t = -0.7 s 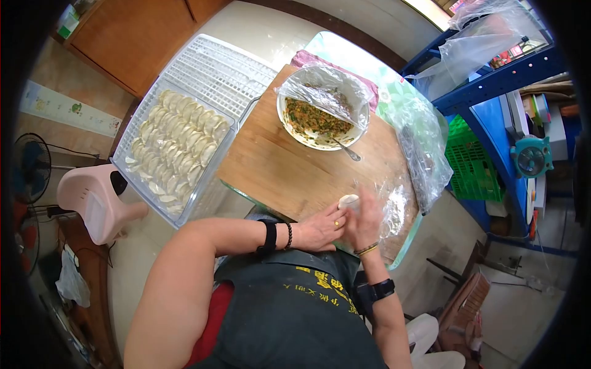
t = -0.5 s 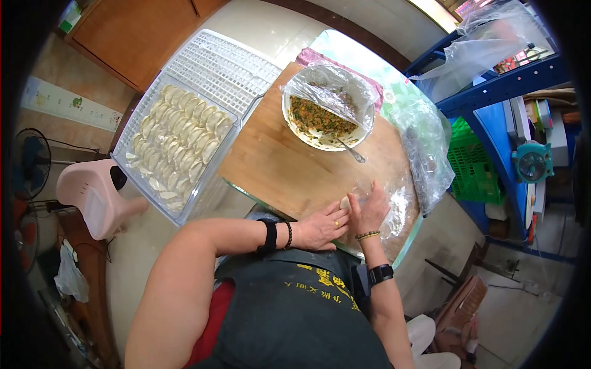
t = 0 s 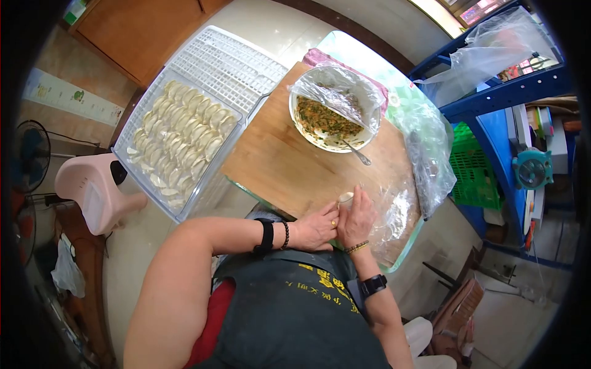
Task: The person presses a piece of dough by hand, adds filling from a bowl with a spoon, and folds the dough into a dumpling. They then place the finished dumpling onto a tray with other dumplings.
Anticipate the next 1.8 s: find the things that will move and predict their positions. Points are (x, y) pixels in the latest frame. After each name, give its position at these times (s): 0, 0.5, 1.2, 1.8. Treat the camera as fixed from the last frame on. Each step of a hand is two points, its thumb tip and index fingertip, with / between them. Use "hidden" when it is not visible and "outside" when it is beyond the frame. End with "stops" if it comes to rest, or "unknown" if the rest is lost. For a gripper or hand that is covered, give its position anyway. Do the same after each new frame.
small round piece of dough: (346, 199) (343, 198) (338, 197) (360, 220)
left hand: (327, 251)/(339, 228) (328, 245)/(338, 222) (325, 242)/(335, 218) (337, 257)/(352, 233)
right hand: (341, 207)/(359, 186) (339, 205)/(357, 181) (335, 200)/(353, 177) (371, 216)/(394, 199)

